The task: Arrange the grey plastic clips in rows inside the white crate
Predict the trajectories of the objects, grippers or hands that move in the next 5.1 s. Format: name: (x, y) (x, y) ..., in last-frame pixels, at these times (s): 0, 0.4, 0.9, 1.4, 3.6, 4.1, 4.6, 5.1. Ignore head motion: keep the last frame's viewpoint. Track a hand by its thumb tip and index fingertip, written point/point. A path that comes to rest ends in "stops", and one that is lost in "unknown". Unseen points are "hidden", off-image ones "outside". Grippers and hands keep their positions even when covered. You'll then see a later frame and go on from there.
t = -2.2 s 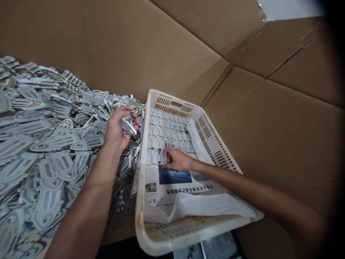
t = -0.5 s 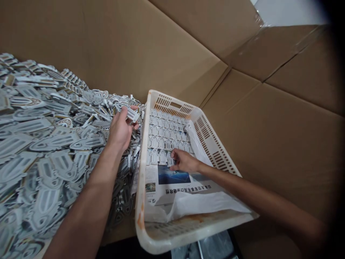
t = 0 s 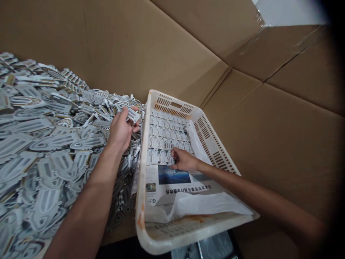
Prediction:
grey plastic clip: (133, 115) (137, 117) (144, 116) (183, 160) (178, 164) stops
left hand: (128, 103)/(137, 110) (139, 110)/(142, 112) (151, 118)/(150, 121) (134, 102)/(144, 110) (36, 250)/(50, 240) (69, 214)/(9, 215) (53, 217)/(21, 207) (39, 227)/(32, 206)
right hand: (170, 169)/(173, 157) (169, 169)/(172, 157) (149, 122)/(155, 124) (187, 164)/(189, 164) unknown

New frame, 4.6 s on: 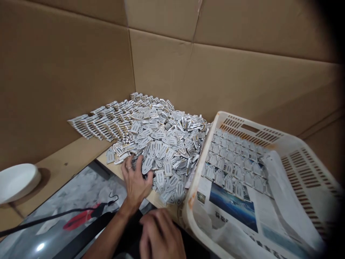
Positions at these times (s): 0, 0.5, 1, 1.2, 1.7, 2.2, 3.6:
bunch of grey plastic clips: (136, 163) (137, 163) (144, 160) (146, 161) (153, 165) (144, 156) (184, 122)
left hand: (149, 168)/(143, 156) (145, 169)/(146, 158) (147, 168)/(151, 156) (152, 171)/(159, 157) (155, 171)/(162, 166) (150, 158)/(152, 163) (182, 109)/(183, 132)
right hand: (150, 228)/(141, 221) (157, 197)/(150, 195) (158, 197)/(151, 198) (159, 197)/(151, 197) (160, 194)/(152, 194) (159, 195)/(152, 195) (202, 199)/(198, 191)

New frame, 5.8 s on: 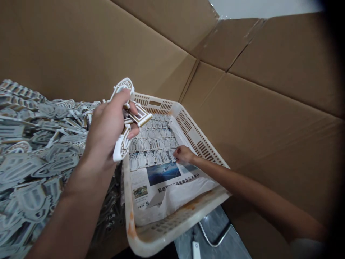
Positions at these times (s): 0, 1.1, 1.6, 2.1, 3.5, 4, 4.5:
bunch of grey plastic clips: (129, 117) (144, 123) (134, 121) (136, 121) (131, 120) (148, 129) (129, 138)
grey plastic clip: hidden (171, 139) (171, 135) (181, 159) hidden hidden hidden
grey plastic clip: hidden hidden hidden hidden hidden (156, 113) (179, 145)
left hand: (134, 93)/(136, 112) (150, 105)/(150, 120) (143, 103)/(145, 117) (145, 102)/(146, 117) (138, 104)/(144, 115) (162, 120)/(160, 132) (152, 117)/(148, 120)
right hand: (174, 156)/(175, 156) (168, 130)/(169, 138) (174, 145)/(177, 142) (184, 167)/(185, 164) (187, 151)/(186, 150) (170, 116)/(164, 125) (181, 153)/(183, 153)

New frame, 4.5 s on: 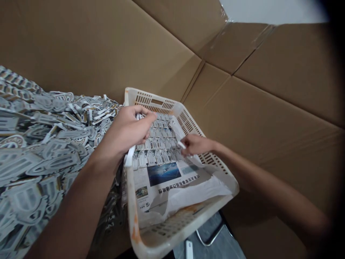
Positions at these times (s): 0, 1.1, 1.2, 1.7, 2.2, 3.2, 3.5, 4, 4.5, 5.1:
bunch of grey plastic clips: (135, 137) (134, 139) (134, 139) (143, 138) hidden hidden hidden hidden hidden hidden
grey plastic clip: (182, 145) (181, 154) stops
grey plastic clip: hidden hidden hidden (151, 122) (172, 123) (191, 158) (190, 160) (190, 155) stops
grey plastic clip: hidden hidden hidden hidden (141, 161) (136, 157) stops
left hand: (159, 116)/(155, 119) (157, 116)/(153, 118) (157, 117)/(153, 119) (153, 118)/(151, 108) (158, 100)/(156, 113) (149, 103)/(147, 110) stops
right hand: (184, 154)/(185, 154) (185, 156)/(185, 155) (184, 155)/(185, 155) (181, 145)/(183, 147) (169, 122)/(170, 123) (197, 167)/(196, 166) (198, 167)/(196, 166) (191, 157)/(192, 156) (189, 155)/(190, 155) (190, 155)/(190, 154)

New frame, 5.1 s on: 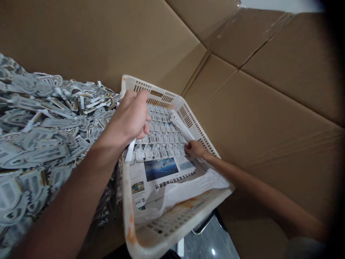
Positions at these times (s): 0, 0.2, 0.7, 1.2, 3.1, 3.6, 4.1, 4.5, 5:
grey plastic clip: (130, 150) (130, 150) (130, 150) (130, 150) (134, 176) (132, 176) (137, 171) hidden hidden
right hand: (187, 150)/(187, 150) (187, 150)/(187, 150) (187, 153)/(187, 149) (188, 151)/(187, 149) (137, 180)/(140, 175) (134, 175)/(136, 179) (137, 164)/(140, 166) (106, 143)/(106, 141) unknown

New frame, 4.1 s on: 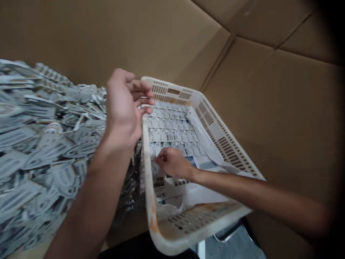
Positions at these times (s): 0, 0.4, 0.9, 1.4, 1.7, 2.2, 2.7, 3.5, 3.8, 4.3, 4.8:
bunch of grey plastic clips: hidden hidden hidden hidden hidden hidden (26, 102) (14, 66) (12, 70) (25, 90) (41, 85)
left hand: (132, 69)/(145, 85) (109, 53)/(126, 71) unknown
right hand: (156, 159)/(159, 161) (130, 138)/(129, 136) unknown

